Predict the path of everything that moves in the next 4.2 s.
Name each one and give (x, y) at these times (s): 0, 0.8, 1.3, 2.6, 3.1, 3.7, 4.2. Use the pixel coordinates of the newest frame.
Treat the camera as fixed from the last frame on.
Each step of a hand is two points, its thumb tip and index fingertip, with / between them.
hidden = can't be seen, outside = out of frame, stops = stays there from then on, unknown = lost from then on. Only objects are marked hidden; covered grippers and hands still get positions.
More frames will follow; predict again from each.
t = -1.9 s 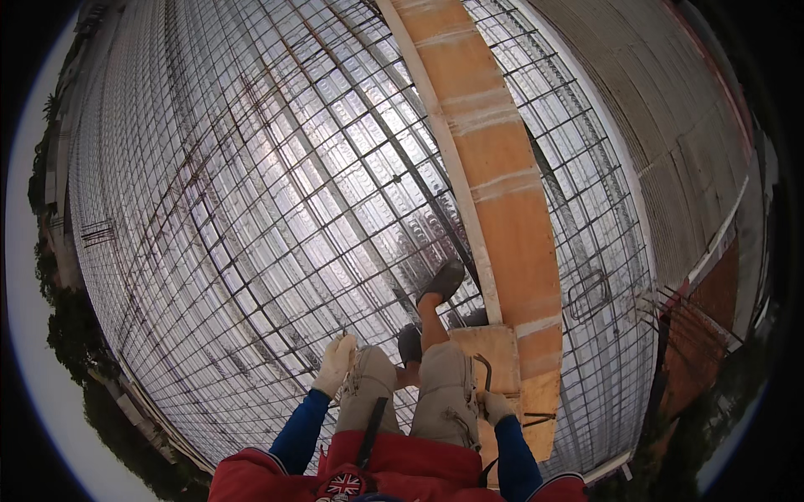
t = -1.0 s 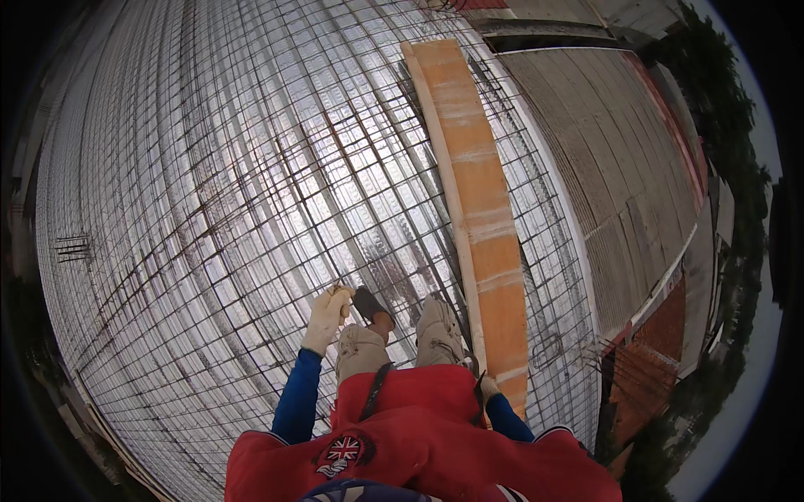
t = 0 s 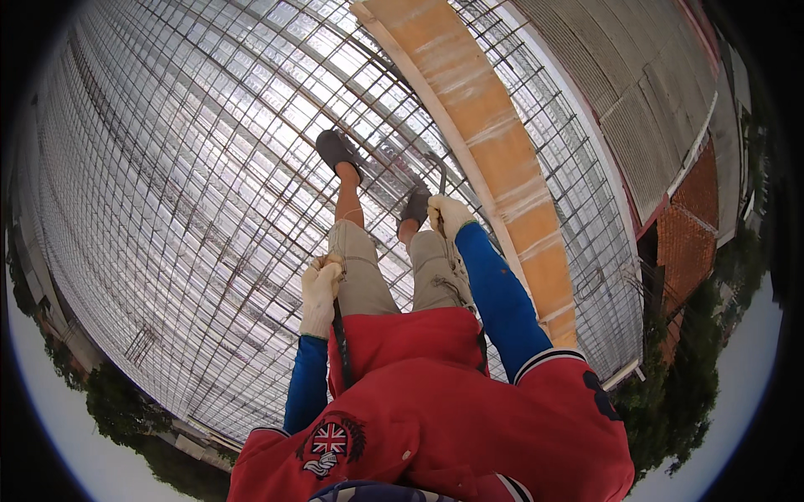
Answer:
hooked steel crowbar: (442, 183) (410, 124) (407, 130) (423, 141) stops
small bunch of nails: (325, 260) (311, 170) (324, 148) (410, 106) stops
left hand: (334, 265)/(336, 262) (315, 177)/(320, 178) (328, 152)/(332, 153) (411, 111)/(407, 111) stops
right hand: (432, 199)/(435, 213) (387, 137)/(392, 141) (386, 145)/(390, 148) (414, 164)/(417, 171) (416, 162)/(421, 168) (406, 157)/(410, 164) (412, 162)/(414, 168)

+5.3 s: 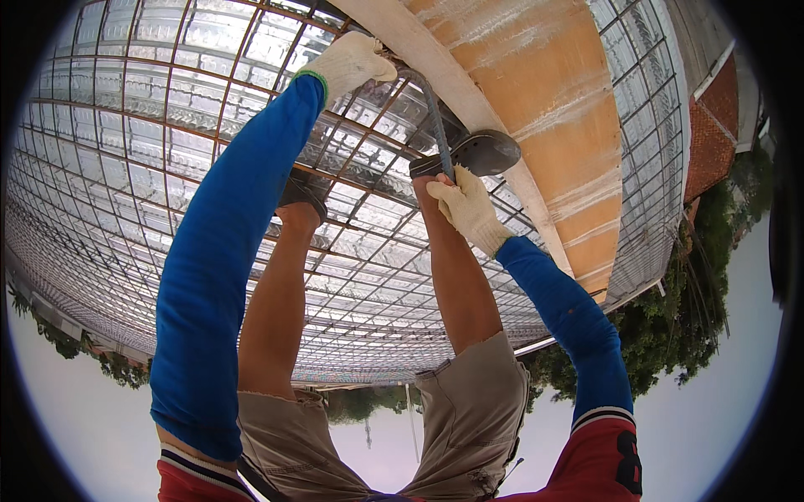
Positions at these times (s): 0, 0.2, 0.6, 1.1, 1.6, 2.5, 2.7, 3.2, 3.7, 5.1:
hooked steel crowbar: (438, 128) (429, 133) (434, 131) (445, 128) (377, 137) (422, 138) (419, 142) (432, 73) (474, 131) (494, 126)
small bunch of nails: (383, 51) (389, 51) (392, 59) (395, 57) (387, 49) (364, 116) (391, 98) (420, 89) (375, 78) (392, 58)
left hand: (387, 72)/(377, 71) (388, 70)/(377, 69) (394, 76)/(380, 70) (403, 76)/(394, 73) (396, 68)/(386, 76) (375, 124)/(383, 123) (410, 108)/(417, 122) (440, 102)/(435, 109) (394, 84)/(397, 94) (403, 99)/(392, 103)
right hand: (423, 190)/(436, 197) (409, 187)/(415, 194) (425, 184)/(431, 193) (429, 185)/(439, 191) (349, 196)/(360, 223) (387, 199)/(398, 205) (382, 195)/(390, 197) (417, 193)/(412, 196) (438, 193)/(448, 199) (441, 181)/(448, 195)

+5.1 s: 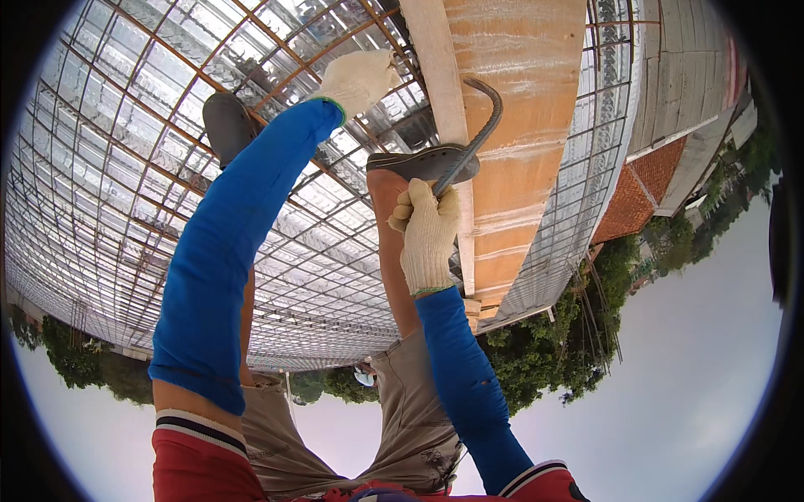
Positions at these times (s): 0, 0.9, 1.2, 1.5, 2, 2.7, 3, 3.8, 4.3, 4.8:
hooked steel crowbar: (474, 147) (501, 218) (462, 264) (420, 274) (382, 362) (313, 407) (276, 408) (268, 408) (273, 407) (261, 399)
small bunch of nails: (394, 59) (305, 202) (364, 355) (385, 353) (478, 423) (390, 416) hidden hidden hidden hidden
left hand: (389, 98)/(376, 97) (304, 233)/(303, 234) (350, 371)/(357, 366) (377, 373)/(381, 356) (467, 435)/(465, 429) (386, 426)/(383, 415) (349, 381)/(346, 366) (334, 362)/(327, 356) (349, 363)/(346, 353) (352, 382)/(351, 374)
right hand: (415, 179)/(418, 192) (464, 245)/(456, 257) (420, 296)/(412, 303) (391, 293)/(383, 298) (364, 370)/(357, 376) (296, 419)/(289, 426) (259, 428)/(251, 433) (255, 431)/(245, 434) (261, 428)/(251, 431) (252, 421)/(236, 420)

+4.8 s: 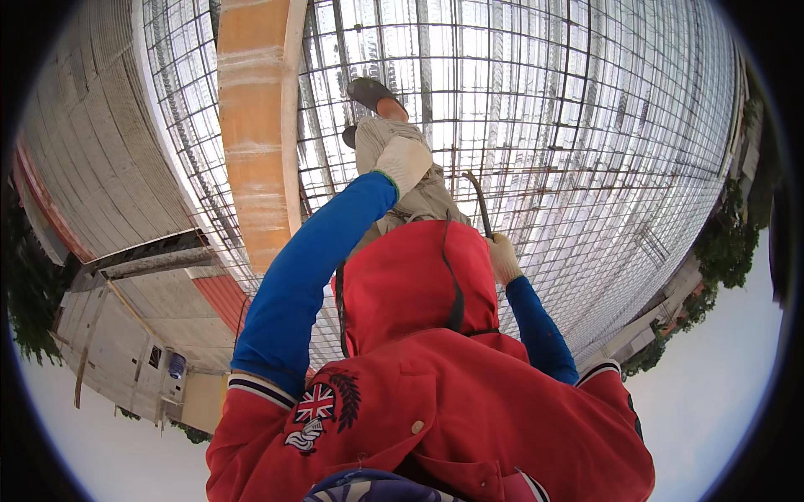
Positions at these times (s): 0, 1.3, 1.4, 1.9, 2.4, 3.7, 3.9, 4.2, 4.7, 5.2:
hooked steel crowbar: (484, 208) (497, 97) (506, 67) (532, 2) hidden hidden hidden hidden hidden hidden
left hand: (412, 161)/(410, 158) (319, 215)/(324, 220) (306, 171)/(312, 174) (298, 117)/(299, 118) outside unknown
right hand: (480, 236)/(481, 244) (499, 126)/(507, 141) (508, 96)/(517, 114) (534, 27)/(541, 40) outside unknown

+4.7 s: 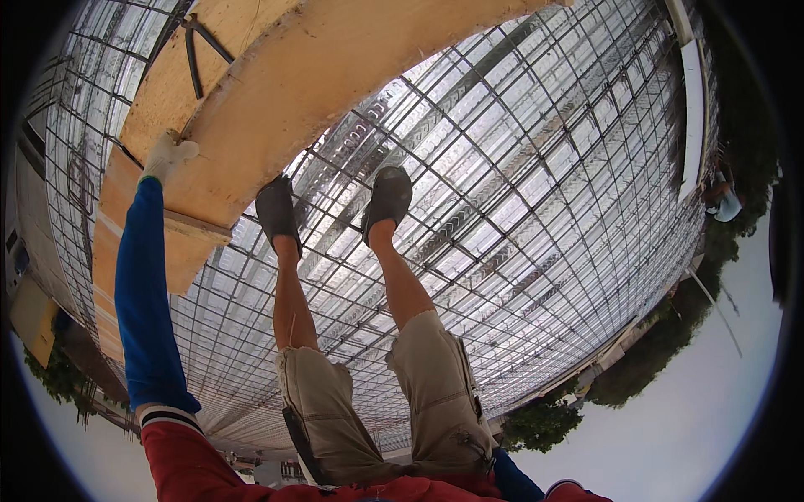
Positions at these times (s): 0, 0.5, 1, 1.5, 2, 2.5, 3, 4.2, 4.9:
hooked steel crowbar: (466, 370) (508, 334) (493, 341) (524, 320) (563, 291) (609, 250) (593, 202) outside outside
short plywood board: (301, 82) (318, 70) (345, 85) (389, 146) (378, 164) stops
long plywood formwork panel: (111, 238) (111, 238) (111, 238) (111, 238) (111, 238) (111, 238) (111, 238) (111, 238) (99, 203)
black steel pincers: (199, 40) (199, 40) (199, 40) (199, 40) (199, 40) (199, 40) (199, 40) (199, 40) (188, 66)
left hand: (195, 147)/(181, 139) (199, 141)/(179, 131) (237, 229)/(217, 223) (352, 258)/(343, 250) (410, 345)/(399, 344) (472, 372)/(467, 372) (395, 329)/(393, 331) (281, 60)/(268, 67) (222, 61)/(221, 80)
right hand: (457, 416)/(457, 420) (504, 368)/(503, 371) (495, 372)/(496, 373) (540, 384)/(540, 386) (572, 349)/(570, 352) (610, 271)/(613, 276) (615, 246)/(620, 254) (608, 40)/(613, 43) outside

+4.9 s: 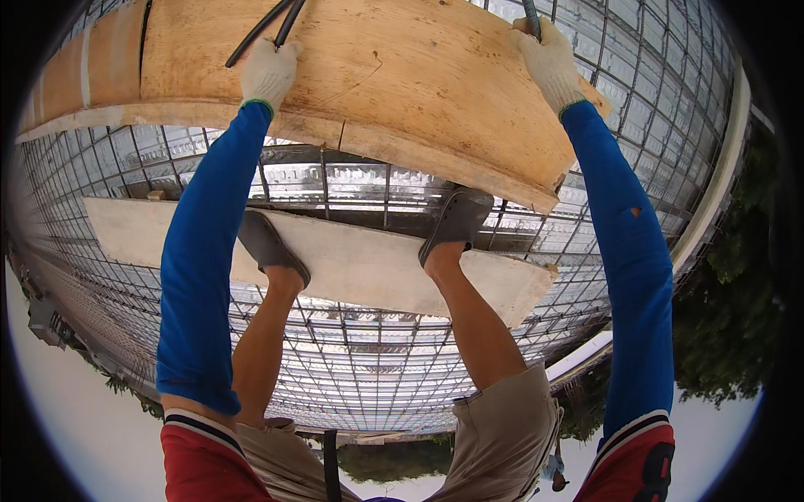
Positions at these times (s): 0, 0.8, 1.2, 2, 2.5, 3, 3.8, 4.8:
hooked steel crowbar: (530, 15) (518, 14) (464, 188) (367, 279) (359, 282) (351, 285) stops
long plywood formwork panel: (78, 75) hidden (30, 170) (56, 200) (30, 220) (59, 190) (72, 184) (71, 173)
black steel pincers: (279, 13) (78, 222) (59, 257) (84, 247) (85, 229) (40, 223) (80, 269) (52, 214)
left hand: (307, 44)/(286, 53) (133, 232)/(141, 211) (105, 237)/(114, 215) (147, 225)/(142, 219) (158, 227)/(154, 215) (160, 230)/(161, 206) (139, 238)/(149, 211) (150, 208)/(174, 218)
right hand: (517, 38)/(525, 38) (505, 99)/(524, 103) (451, 246)/(467, 246) (374, 313)/(387, 307) (216, 315)/(228, 296) (68, 214)/(77, 192) (125, 280)/(130, 219) (117, 263)/(113, 180)

